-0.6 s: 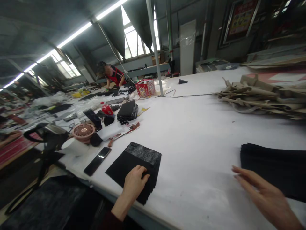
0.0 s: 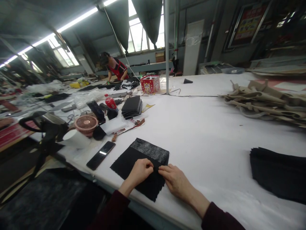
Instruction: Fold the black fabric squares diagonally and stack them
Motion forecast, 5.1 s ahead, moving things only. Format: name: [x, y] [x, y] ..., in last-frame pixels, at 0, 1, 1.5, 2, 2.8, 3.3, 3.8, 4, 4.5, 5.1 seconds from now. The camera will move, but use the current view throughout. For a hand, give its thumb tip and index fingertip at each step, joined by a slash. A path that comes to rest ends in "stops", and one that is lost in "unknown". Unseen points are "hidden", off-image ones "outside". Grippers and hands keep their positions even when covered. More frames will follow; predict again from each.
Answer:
black fabric piece: [139, 167] [158, 174] [173, 179] [234, 213] [216, 190] [214, 187] [213, 186] [213, 186] [213, 185] [212, 189]
right hand: [166, 176]/[158, 174] [161, 172]/[157, 172] [203, 166]/[191, 171] [222, 174]/[221, 178] [217, 174]/[210, 165] [215, 176]/[208, 166] [215, 176]/[208, 167] [214, 175]/[209, 167] [214, 175]/[209, 166] [213, 169]/[208, 162]

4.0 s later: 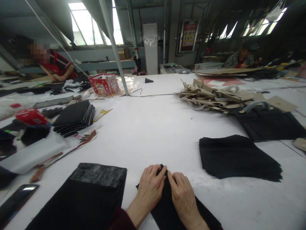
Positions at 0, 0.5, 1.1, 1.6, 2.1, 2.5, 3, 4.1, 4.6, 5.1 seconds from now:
black fabric piece: [167, 204] [167, 204] [167, 201] [170, 206] [171, 207] [171, 208] [172, 207] [173, 209] stops
left hand: [161, 177]/[167, 167] [161, 175]/[163, 163] [159, 173]/[166, 163] [159, 175]/[168, 165] [161, 179]/[172, 169] [164, 182]/[175, 173] [166, 185]/[180, 177] [177, 197]/[193, 194] [184, 204]/[199, 199] [187, 209]/[205, 204]
right hand: [173, 182]/[167, 173] [172, 181]/[168, 173] [172, 174]/[167, 167] [176, 179]/[170, 173] [180, 184]/[174, 177] [183, 187]/[177, 181] [188, 195]/[183, 188] [202, 208]/[194, 199] [206, 213]/[199, 204] [212, 220]/[202, 207]

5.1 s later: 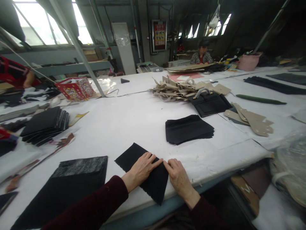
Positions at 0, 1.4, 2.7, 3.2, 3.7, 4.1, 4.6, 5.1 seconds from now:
black fabric piece: [147, 172] [146, 171] [186, 129] [170, 131] stops
black fabric piece: [65, 190] [65, 190] [65, 190] [65, 190] [67, 191] [61, 193] [87, 186] [115, 179]
left hand: [152, 166]/[164, 160] [135, 150]/[141, 146] [174, 124]/[174, 122] [142, 144]/[141, 140] [86, 180]/[90, 181] [81, 182]/[85, 181] unknown
right hand: [168, 168]/[163, 163] [167, 168]/[163, 164] [189, 119]/[186, 116] unknown

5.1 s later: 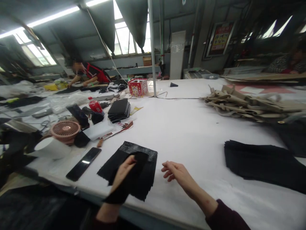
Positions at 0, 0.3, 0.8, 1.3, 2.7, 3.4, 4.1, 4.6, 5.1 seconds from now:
black fabric piece: [177, 183] [199, 191] [202, 192] [191, 182] [184, 169] [182, 167] [182, 167] [185, 173] [189, 181]
right hand: [166, 162]/[162, 168] [201, 164]/[197, 172] [191, 163]/[190, 164] [188, 159]/[184, 158] [187, 163]/[182, 156] [186, 162]/[181, 156] [186, 163]/[181, 156] [187, 163]/[182, 156] [192, 165]/[186, 159]

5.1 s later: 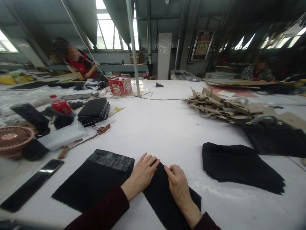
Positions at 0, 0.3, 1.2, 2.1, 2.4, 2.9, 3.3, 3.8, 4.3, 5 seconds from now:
black fabric piece: [163, 196] [163, 196] [167, 201] [171, 205] [171, 205] [173, 205] [173, 206] [173, 206] [173, 205] [170, 205]
left hand: [156, 168]/[162, 161] [156, 169]/[163, 162] [159, 177]/[169, 168] [164, 180]/[178, 176] [167, 183]/[180, 179] [171, 187]/[184, 183] [176, 192]/[188, 188] [179, 197]/[195, 193] [179, 197]/[199, 197] [153, 170]/[164, 165]
right hand: [170, 172]/[164, 166] [170, 174]/[165, 167] [177, 181]/[172, 175] [187, 192]/[181, 184] [191, 196]/[185, 188] [197, 201]/[190, 193] [200, 205]/[193, 197] [202, 209]/[196, 201] [217, 219]/[208, 213] [202, 212]/[194, 197]

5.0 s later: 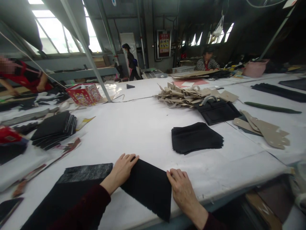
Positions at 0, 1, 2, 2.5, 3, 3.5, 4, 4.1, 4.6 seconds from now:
black fabric piece: [149, 187] [196, 151] [192, 142] [188, 138] [181, 140] stops
black fabric piece: [67, 196] [67, 196] [67, 196] [67, 196] [69, 200] [61, 203] [58, 207] [57, 207] [40, 207]
left hand: [130, 165]/[140, 157] [182, 141]/[181, 141] [183, 129]/[186, 126] [174, 138]/[173, 133] [94, 190]/[95, 191] [84, 193]/[92, 190] [78, 188]/[83, 188] [79, 188]/[82, 188] [6, 213]/[11, 207]
right hand: [173, 181]/[166, 173] [206, 138]/[200, 136] [200, 124]/[195, 124] unknown

